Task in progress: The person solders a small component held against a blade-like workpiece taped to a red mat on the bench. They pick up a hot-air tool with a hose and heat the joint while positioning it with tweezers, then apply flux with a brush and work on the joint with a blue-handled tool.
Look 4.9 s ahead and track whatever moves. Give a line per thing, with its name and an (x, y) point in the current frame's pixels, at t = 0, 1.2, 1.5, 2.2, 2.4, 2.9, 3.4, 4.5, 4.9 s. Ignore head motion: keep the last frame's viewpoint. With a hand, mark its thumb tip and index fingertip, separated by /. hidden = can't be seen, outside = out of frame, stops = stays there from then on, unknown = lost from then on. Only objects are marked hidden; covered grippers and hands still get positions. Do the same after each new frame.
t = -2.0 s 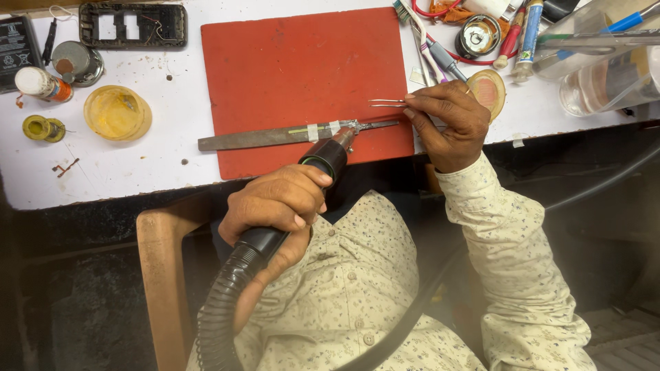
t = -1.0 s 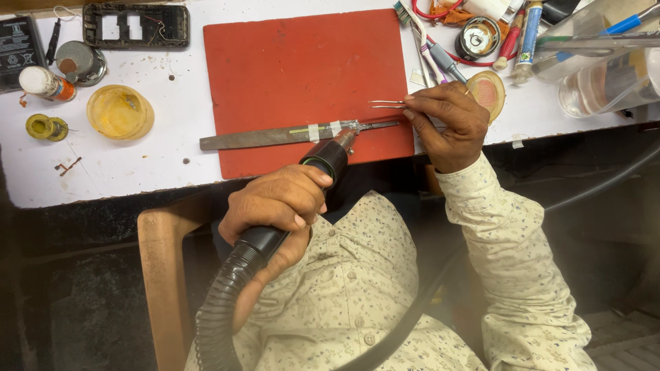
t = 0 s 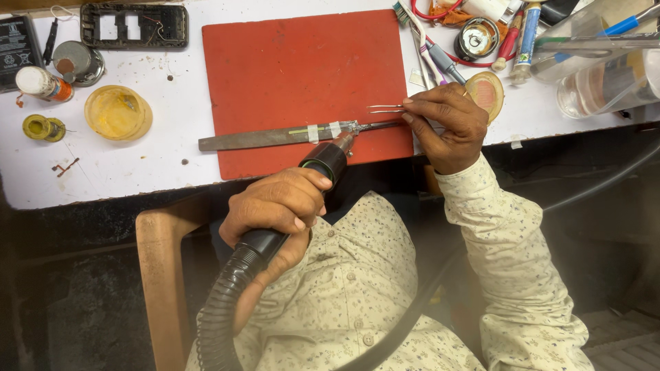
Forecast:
left hand: (236, 314)/(291, 220) (249, 301)/(292, 219) (237, 312)/(288, 218) (237, 313)/(292, 219) (239, 309)/(288, 217) (253, 293)/(288, 215) (226, 289)/(273, 217) (278, 256)/(285, 213) (250, 296)/(287, 217)

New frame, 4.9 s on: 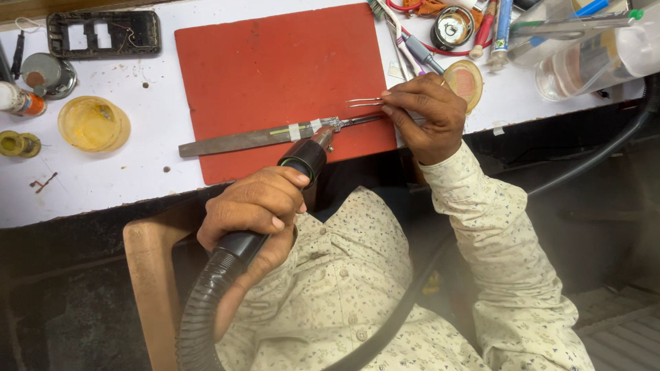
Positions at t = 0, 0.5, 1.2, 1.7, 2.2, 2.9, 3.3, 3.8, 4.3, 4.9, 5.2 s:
curved metal tweezers: (382, 101) (375, 112) (371, 117) (370, 117) (371, 116) (370, 117) (370, 118) (370, 117) (370, 118) (385, 103) (400, 90)
left hand: (235, 300)/(270, 218) (231, 305)/(270, 218) (269, 278)/(272, 220) (278, 269)/(272, 221) (271, 276)/(272, 220) (252, 294)/(272, 220) (256, 286)/(273, 219) (260, 287)/(271, 221) (256, 290)/(273, 222) (257, 281)/(273, 217) (235, 303)/(272, 217)
right hand: (383, 106)/(386, 97) (380, 113)/(382, 105) (376, 116)/(374, 114) (376, 117)/(373, 114) (376, 117)/(373, 113) (376, 117)/(374, 114) (376, 117)/(374, 115) (376, 117)/(375, 115) (376, 117)/(374, 115) (388, 107)/(390, 98) (397, 95)/(404, 78)

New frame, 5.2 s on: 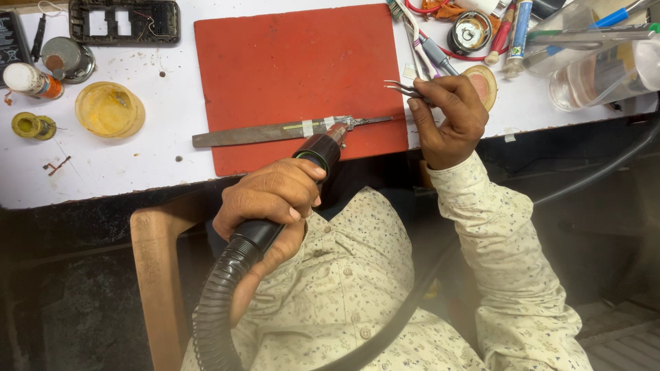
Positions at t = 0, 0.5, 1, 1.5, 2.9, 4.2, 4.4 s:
black hot-air gun with hose: (288, 191) (281, 191) (287, 188) (286, 189) (284, 192) (530, 164) outside
curved metal tweezers: (415, 92) (431, 84) (400, 116) (392, 125) (394, 123) (643, 332) outside
left hand: (246, 294)/(285, 211) (226, 309)/(277, 211) (224, 314)/(281, 212) (222, 314)/(280, 211) (232, 311)/(280, 215) (579, 239)/(605, 259) outside
right hand: (411, 97)/(419, 80) (425, 89)/(429, 76) (407, 121)/(406, 111) (402, 127)/(398, 117) (406, 126)/(400, 118) (607, 367)/(568, 278) outside

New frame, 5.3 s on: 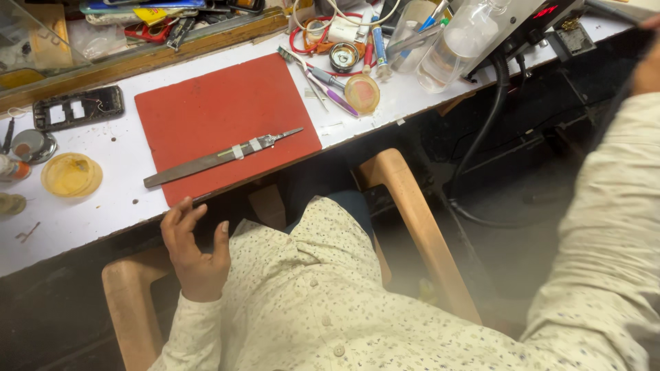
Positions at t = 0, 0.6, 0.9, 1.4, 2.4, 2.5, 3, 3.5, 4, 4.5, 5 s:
black hot-air gun with hose: (541, 44) (576, 28) (574, 30) hidden hidden hidden hidden hidden hidden hidden hidden
curved metal tweezers: (585, 82) (597, 35) (596, 51) (498, 84) (315, 147) (312, 145) (309, 143) (307, 141) (308, 139) (307, 142) (311, 143)
left hand: (224, 224)/(202, 209) (222, 234)/(199, 219) (215, 233)/(192, 219) (206, 206)/(189, 193) (224, 163)/(210, 154) (224, 164)/(209, 154) (225, 165)/(210, 154) (226, 165)/(211, 154) (226, 164)/(211, 154) (225, 164)/(211, 154) (247, 172)/(235, 165)

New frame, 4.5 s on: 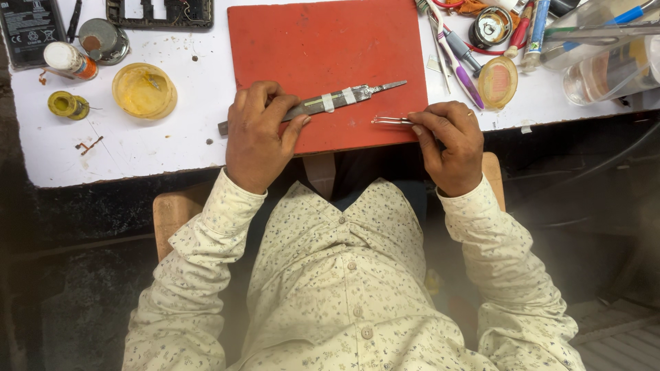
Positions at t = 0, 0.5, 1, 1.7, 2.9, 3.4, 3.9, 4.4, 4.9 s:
curved metal tweezers: (408, 122) (414, 125) (410, 126) (422, 126) (453, 120) (469, 123) (471, 124) (479, 122) (478, 123)
tiny white component: (373, 122) (372, 121) (371, 121) (373, 118) hidden (379, 121) (404, 120) (409, 119) (414, 119)
left hand: (307, 121)/(296, 104) (330, 137)/(320, 125) (372, 152)/(364, 123) (379, 159)/(366, 118) (399, 164)/(385, 112) (382, 165)/(372, 120) (411, 171)/(399, 121) (416, 165)/(405, 119) (408, 157)/(402, 119)
right hand: (417, 123)/(416, 114) (420, 129)/(420, 115) (416, 129)/(417, 119) (428, 131)/(430, 121) (456, 126)/(462, 113) (474, 129)/(480, 117) (475, 129)/(482, 118) (484, 128)/(492, 117) (483, 129)/(491, 118)

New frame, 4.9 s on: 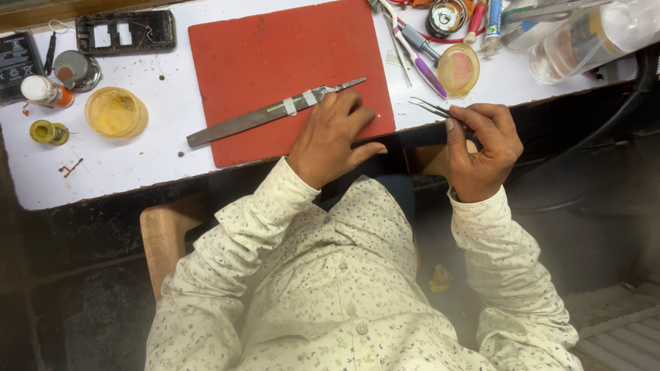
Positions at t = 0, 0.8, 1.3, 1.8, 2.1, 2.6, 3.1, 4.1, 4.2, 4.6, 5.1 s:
curved metal tweezers: (443, 112) (433, 118) (435, 117) (439, 116) (442, 116) (427, 119) (417, 122) (447, 113) (448, 112) (434, 114) (429, 94)
left hand: (381, 152)/(370, 116) (375, 152)/(366, 126) (375, 121)/(367, 125) (373, 117)/(366, 121) (378, 114)/(371, 114) (366, 121)/(362, 119) (364, 121)/(361, 121) (299, 125)/(285, 110) (286, 127)/(266, 104) (282, 122)/(272, 107) (281, 123)/(272, 109)
right hand: (450, 118)/(454, 106) (437, 124)/(441, 111) (439, 123)/(443, 111) (442, 122)/(448, 109) (444, 122)/(450, 109) (433, 125)/(436, 112) (424, 127)/(424, 116) (446, 119)/(452, 105) (446, 118)/(451, 102) (437, 123)/(441, 109) (428, 103)/(433, 88)

